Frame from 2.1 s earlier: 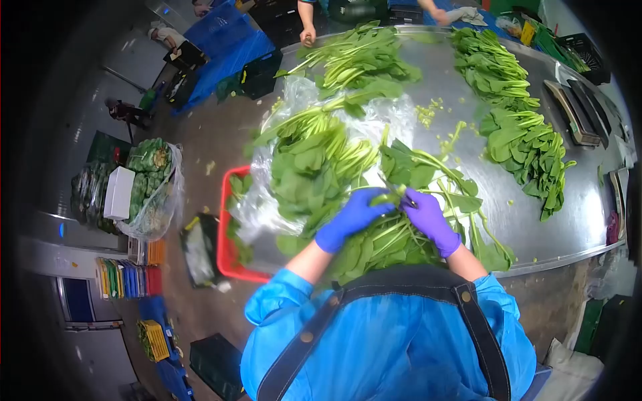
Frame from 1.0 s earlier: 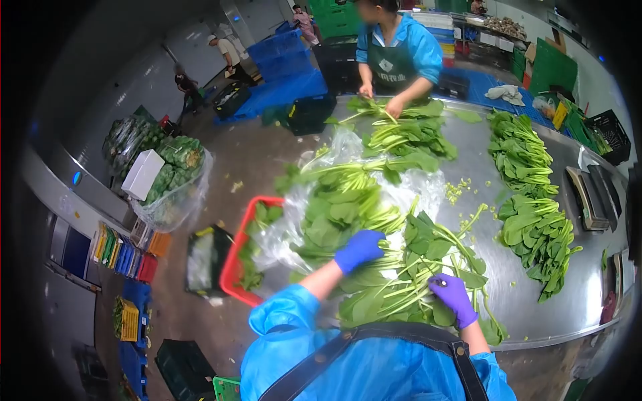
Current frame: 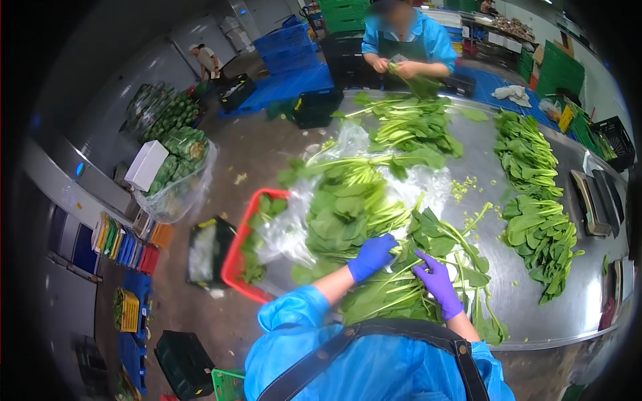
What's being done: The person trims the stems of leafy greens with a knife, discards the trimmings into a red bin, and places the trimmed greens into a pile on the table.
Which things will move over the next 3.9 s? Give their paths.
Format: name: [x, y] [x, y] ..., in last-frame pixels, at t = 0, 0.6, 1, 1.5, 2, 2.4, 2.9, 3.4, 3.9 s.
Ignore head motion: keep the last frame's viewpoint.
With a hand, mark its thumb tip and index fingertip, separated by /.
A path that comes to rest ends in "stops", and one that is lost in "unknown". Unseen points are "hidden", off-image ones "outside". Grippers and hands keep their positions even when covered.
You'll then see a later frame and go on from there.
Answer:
curved knife: [425, 267] [447, 256] [435, 262] [431, 265] [432, 271] [431, 263] [462, 256] [457, 257] [458, 260]
bunch of leafy greens: [371, 275] [384, 275] [381, 266] [384, 270] [376, 283] [397, 275] [369, 254] [378, 241] [380, 240]
left hand: [395, 255]/[399, 244] [409, 264]/[409, 245] [407, 249]/[409, 241] [409, 265]/[409, 256] [395, 275]/[395, 259] [426, 264]/[428, 253] [388, 231]/[388, 217] [392, 234]/[389, 222] [393, 216]/[393, 214]
right hand: [415, 271]/[419, 253] [426, 260]/[427, 248] [430, 262]/[429, 249] [427, 270]/[426, 257] [431, 280]/[436, 275] [416, 270]/[416, 260] [447, 261]/[443, 257] [446, 262]/[442, 258] [446, 267]/[442, 262]

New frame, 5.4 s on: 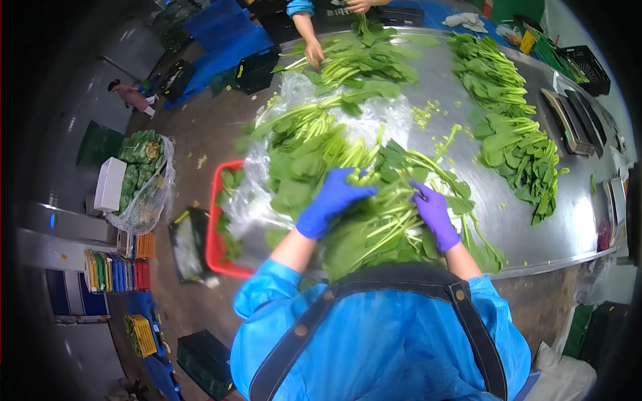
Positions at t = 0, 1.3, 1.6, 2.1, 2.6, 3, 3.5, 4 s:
curved knife: [420, 193] [447, 173] [434, 177] [428, 181] [428, 184] [431, 184] [419, 193] [402, 205]
bunch of leafy greens: [354, 211] [328, 190] [327, 180] [327, 190] [324, 194] [307, 200] [369, 230] [368, 234]
left hand: [376, 189]/[373, 179] [351, 162]/[346, 147] [340, 145]/[334, 142] [334, 158]/[328, 156] [333, 167]/[330, 167] [318, 178]/[318, 171] [361, 232]/[371, 208] [386, 233]/[389, 220]
right hand: [414, 196]/[412, 182] [428, 182]/[420, 175] [419, 186]/[411, 184] [416, 191]/[408, 189] [417, 194]/[409, 193] [420, 196]/[413, 193] [398, 216]/[391, 202] [405, 203]/[399, 181]

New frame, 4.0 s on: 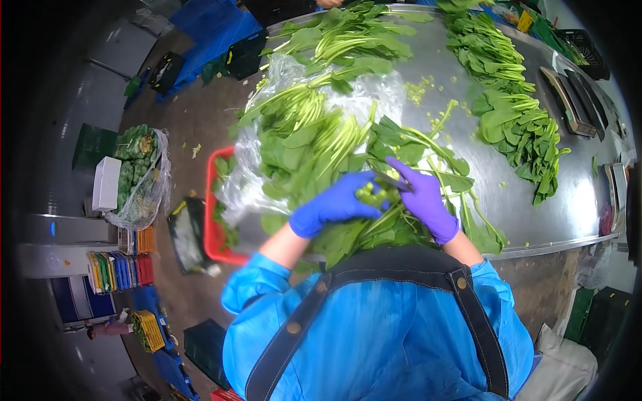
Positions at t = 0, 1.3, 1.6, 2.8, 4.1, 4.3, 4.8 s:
curved knife: [396, 183] [424, 175] [424, 172] [454, 142] [549, 133] [539, 142] [498, 107]
bunch of leafy greens: [361, 216] [368, 213] [373, 209] [302, 111] [538, 112] [530, 123] [539, 120]
left hand: [379, 214]/[382, 200] [387, 205]/[382, 185] [392, 203]/[385, 178] [249, 76]/[254, 62] [387, 130]/[398, 134] [379, 138]/[390, 141] [392, 150]/[402, 151]
right hand: [400, 182]/[392, 158] [397, 199]/[391, 177] [398, 191]/[394, 170] [438, 154]/[440, 136] [544, 117]/[540, 116] [539, 130]/[552, 134] [503, 111]/[510, 102]

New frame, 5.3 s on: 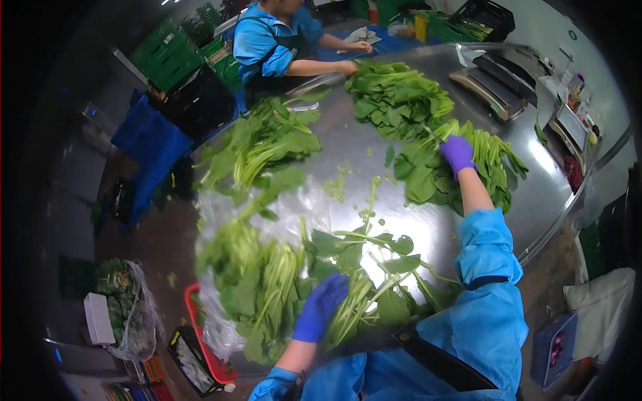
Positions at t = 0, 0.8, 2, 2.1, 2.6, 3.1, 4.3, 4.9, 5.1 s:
curved knife: [438, 139] [374, 268] [365, 280] [368, 284] [369, 286] [370, 285] [357, 307] [362, 294] [365, 284]
bunch of leafy greens: hidden [258, 290] [277, 312] [291, 318] [307, 308] [298, 340] [325, 341] [308, 331] [308, 304]
left hand: [325, 284]/[336, 275] [257, 273]/[250, 266] [299, 324]/[270, 295] [307, 330]/[277, 302] [323, 277]/[322, 269] [309, 319]/[314, 299] [337, 328]/[333, 317] [335, 313]/[339, 295] [317, 271]/[314, 266]
right hand: [444, 145]/[448, 144] [367, 275]/[363, 268] [359, 289]/[356, 282] [360, 289]/[356, 282] [363, 294]/[359, 287] [362, 296]/[355, 287] [347, 322]/[351, 313] [346, 310]/[341, 301] [353, 301]/[348, 293]

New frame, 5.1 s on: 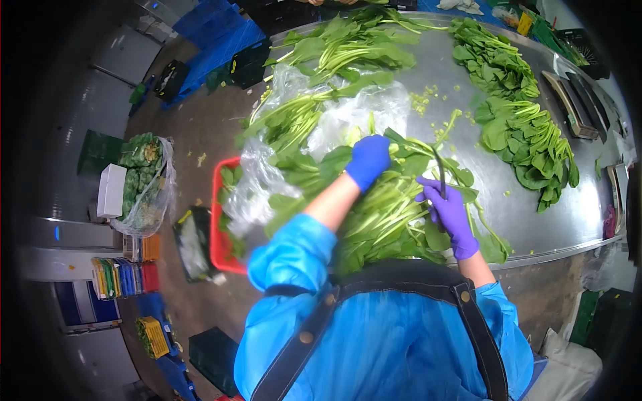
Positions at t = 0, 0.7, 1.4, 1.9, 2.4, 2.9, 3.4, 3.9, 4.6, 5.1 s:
curved knife: [441, 177] [409, 198] [410, 210] [399, 225] [439, 199] [428, 184] [464, 190] [393, 185] [384, 193] [383, 200]
bunch of leafy greens: [365, 188] [370, 228] [372, 238] [369, 243] [359, 211] [372, 227] [362, 221] [366, 228] [358, 234] [356, 236]
left hand: [390, 157]/[387, 152] [394, 218]/[398, 203] [395, 229]/[394, 208] [388, 238]/[391, 216] [376, 179]/[371, 171] [386, 216]/[391, 197] [377, 192]/[374, 182] [380, 215]/[379, 203] [368, 226]/[368, 204] [362, 231]/[367, 211]
right hand: [427, 189]/[420, 183] [414, 200]/[407, 183] [417, 210]/[406, 191] [393, 234]/[385, 214] [431, 205]/[432, 190] [407, 202]/[401, 194] [451, 190]/[459, 171] [387, 189]/[385, 180] [387, 196]/[378, 174] [372, 210]/[369, 192]

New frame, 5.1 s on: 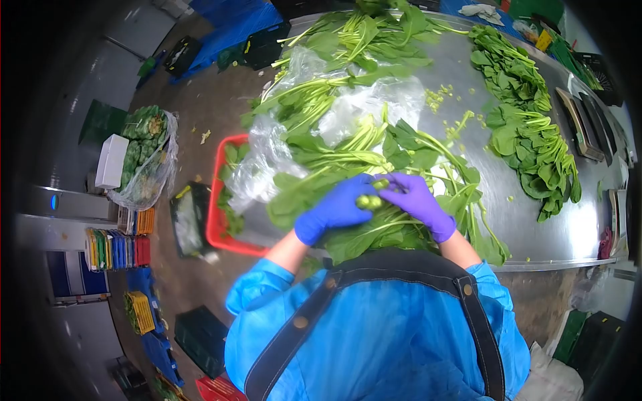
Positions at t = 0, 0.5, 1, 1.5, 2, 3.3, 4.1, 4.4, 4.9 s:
curved knife: [393, 185] [419, 171] [407, 180] [404, 175] [435, 189] [392, 184] [411, 185] [415, 197] [393, 170]
bunch of leafy greens: [363, 219] [339, 203] [271, 178] [290, 194] [352, 209] [373, 219] [365, 220] [280, 203] [293, 220]
left hand: [370, 215]/[377, 195] [341, 179]/[332, 162] [217, 164]/[214, 135] [247, 167]/[250, 152] [331, 219]/[331, 208] [387, 217]/[387, 193] [370, 218]/[371, 198] [215, 193]/[214, 165] [303, 193]/[304, 160]
right hand: [382, 194]/[380, 176] [392, 182]/[396, 174] [404, 183]/[402, 172] [398, 186]/[397, 166] [430, 198]/[429, 188] [401, 187]/[393, 168] [390, 206]/[386, 198] [409, 205]/[406, 204] [389, 181]/[386, 167]

